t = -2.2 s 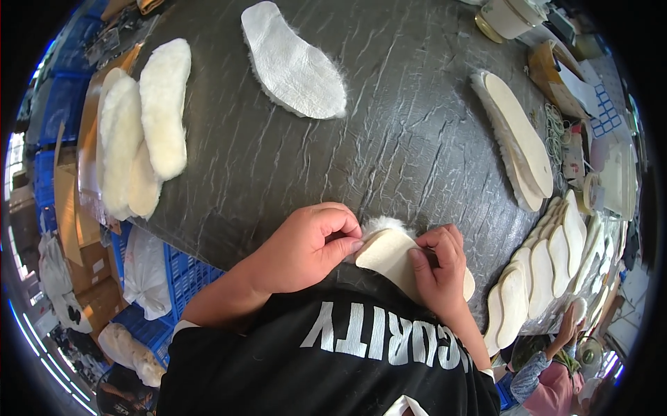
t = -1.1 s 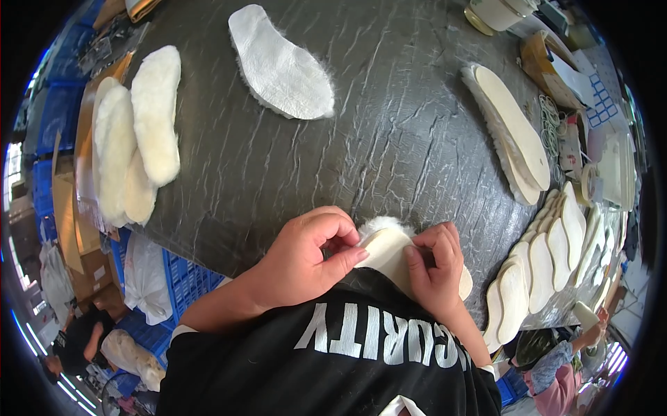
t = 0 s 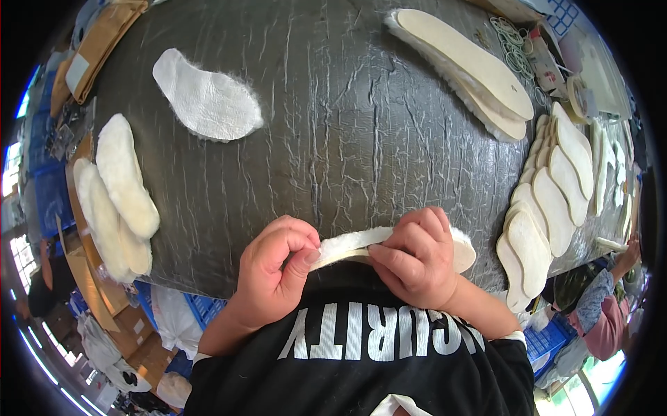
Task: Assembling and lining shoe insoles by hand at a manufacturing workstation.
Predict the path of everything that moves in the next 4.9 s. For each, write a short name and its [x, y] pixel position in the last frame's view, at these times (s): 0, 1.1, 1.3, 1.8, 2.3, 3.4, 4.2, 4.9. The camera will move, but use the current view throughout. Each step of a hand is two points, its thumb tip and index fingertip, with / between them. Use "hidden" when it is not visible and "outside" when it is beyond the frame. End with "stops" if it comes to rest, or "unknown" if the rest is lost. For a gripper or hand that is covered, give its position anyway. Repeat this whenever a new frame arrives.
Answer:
fur-lined cream insole: [380, 245] [375, 257] [374, 263] [377, 261] [402, 273] [387, 280] [375, 283] [372, 288]
left hand: [319, 249]/[309, 253] [293, 230]/[293, 233] [345, 255]/[329, 222] [356, 256]/[344, 220] [385, 294]/[389, 290] [369, 286]/[375, 285] [356, 296]/[363, 296] [346, 287]/[345, 294]
right hand: [375, 264]/[375, 252] [377, 260]/[382, 235] [375, 262]/[381, 233] [382, 235]/[385, 231] [382, 234]/[373, 240] [394, 301]/[388, 277] [390, 297]/[390, 279] [393, 301]/[396, 294]

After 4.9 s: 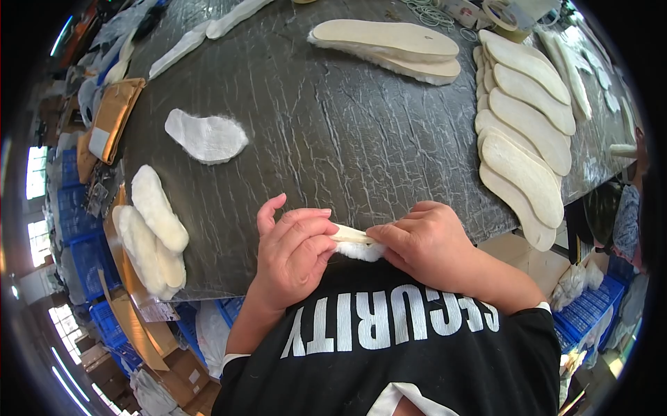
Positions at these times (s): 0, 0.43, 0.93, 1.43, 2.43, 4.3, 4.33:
fur-lined cream insole: [356, 241] [358, 248] [361, 236] [366, 222] [368, 222] [362, 224] [362, 225]
left hand: [334, 246]/[328, 247] [340, 252]/[331, 253] [344, 246]/[346, 238] [348, 244]/[349, 242] [352, 225]/[352, 225] [336, 232]/[342, 218] [338, 234]/[342, 218]
right hand: [383, 252]/[384, 244] [383, 259]/[393, 252] [381, 250]/[392, 242] [387, 241]/[385, 221] [381, 238]/[389, 224] stops

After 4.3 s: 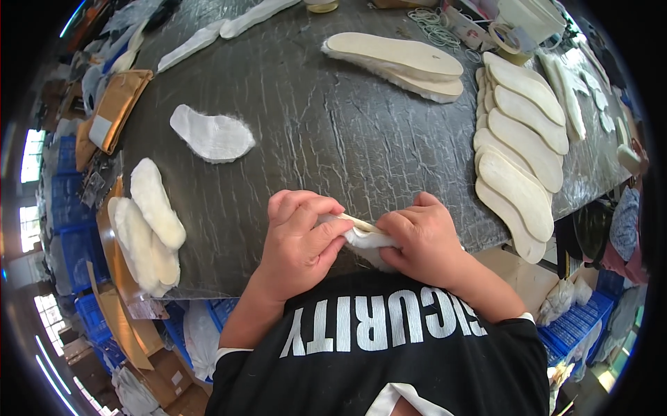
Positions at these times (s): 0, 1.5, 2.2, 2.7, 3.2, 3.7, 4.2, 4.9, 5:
fur-lined cream insole: [364, 232] [354, 265] [352, 213] [355, 206] [359, 200] [356, 197] [369, 198] [345, 171] [347, 175]
left hand: [339, 239]/[346, 224] [342, 273]/[349, 257] [337, 248]/[322, 200] [337, 239]/[332, 188] [328, 231]/[334, 197] [335, 227]/[335, 195] [351, 225]/[348, 187] [345, 215]/[351, 205] [342, 215]/[351, 214]
right hand: [381, 249]/[390, 234] [373, 270]/[367, 255] [373, 258]/[364, 198] [384, 230]/[369, 195] [388, 210]/[369, 194] [391, 205]/[368, 189] [373, 237]/[359, 180] [355, 186]/[353, 173] [352, 185]/[347, 176]

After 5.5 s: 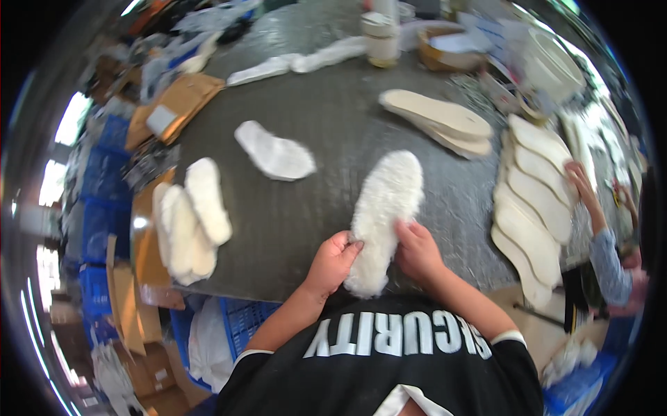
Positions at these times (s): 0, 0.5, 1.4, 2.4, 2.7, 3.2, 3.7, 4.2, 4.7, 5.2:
fur-lined cream insole: [384, 218] [183, 215] [192, 206] stops
cream foam insole marked A: [529, 239] [529, 239] [590, 232] [419, 213] [439, 201] [494, 231] [411, 244] [375, 291] [334, 247] [379, 251]
white fur insole liner: [329, 54] [329, 54] [329, 54] [341, 55] [347, 95] [393, 219] [375, 234] [375, 234] [377, 246] [402, 223]
left hand: [353, 237]/[363, 238] [156, 235]/[148, 229] [486, 254]/[496, 245] [323, 87]/[320, 86] [360, 143]/[358, 139] [359, 280]/[359, 273] [363, 291]/[357, 288] [332, 319]/[336, 299] [326, 298]/[306, 266] [359, 296]/[348, 258]
right hand: [398, 220]/[383, 218] [446, 228]/[444, 218] [596, 235]/[591, 235] [436, 222]/[435, 223] [454, 211]/[453, 215] [508, 232]/[501, 237] [422, 227]/[416, 225] [398, 276]/[384, 248] [416, 222]/[408, 214] [428, 244]/[419, 233]

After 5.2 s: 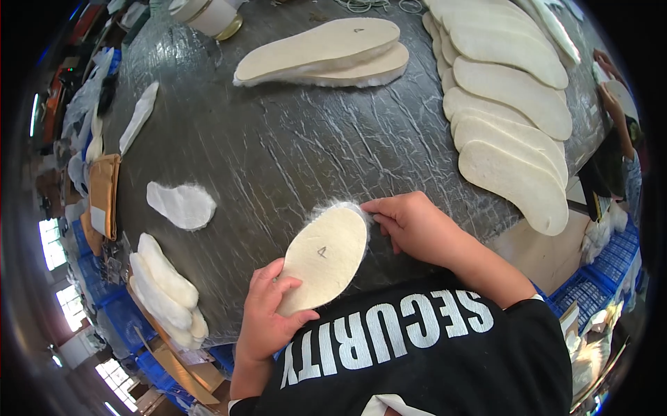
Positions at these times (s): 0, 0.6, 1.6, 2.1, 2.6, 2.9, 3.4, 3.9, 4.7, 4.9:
cream foam insole marked A: [319, 262] [316, 260] [319, 260] [329, 259] [320, 261] [324, 252] [336, 245] [335, 240] [334, 245] [332, 245]
white fur insole liner: [336, 208] [357, 246] [360, 245] [320, 214] [302, 245] [284, 250] [316, 239] [314, 230] stops
left hand: [321, 318]/[292, 283] [321, 313]/[291, 282] [323, 308]/[299, 277] [335, 304]/[311, 271] [286, 302]/[270, 269] [276, 282]/[262, 253] [291, 254]/[297, 258] [285, 247]/[297, 247] stops
right hand: [376, 220]/[361, 209] [375, 223]/[357, 212] [372, 228]/[358, 211] [380, 250]/[362, 199] [381, 259]/[337, 209] [304, 269]/[285, 251] [314, 235]/[315, 229] [318, 227]/[317, 221] stops

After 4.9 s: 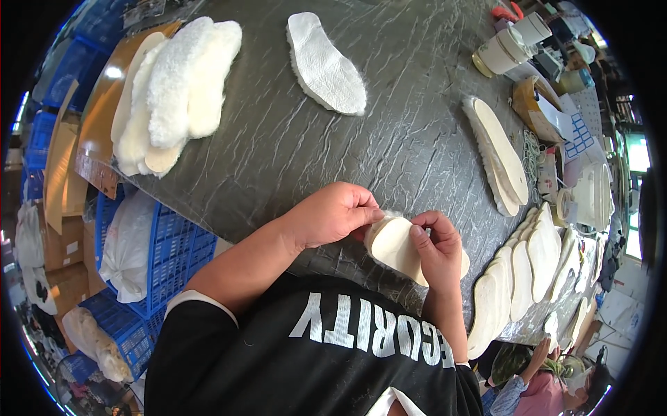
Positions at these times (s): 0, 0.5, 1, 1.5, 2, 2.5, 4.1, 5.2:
cream foam insole marked A: [411, 250] [411, 251] [410, 254] [409, 258] [415, 258] [406, 260] [376, 271] [409, 271]
white fur insole liner: [385, 219] [389, 221] [396, 225] [402, 230] [402, 236] [390, 247] [380, 258] [396, 283]
left hand: [381, 214]/[380, 225] [389, 215]/[388, 228] [382, 210]/[384, 225] [384, 229]/[387, 238] [375, 255]/[379, 239] [347, 255]/[363, 243] [362, 263]/[368, 249] [380, 272]/[392, 226]
right hand: [410, 228]/[410, 225] [409, 229]/[410, 227] [407, 240]/[416, 238] [406, 250]/[418, 248] [392, 254]/[411, 250] [394, 264]/[417, 248] [381, 280]/[384, 257] [399, 249]/[376, 255]

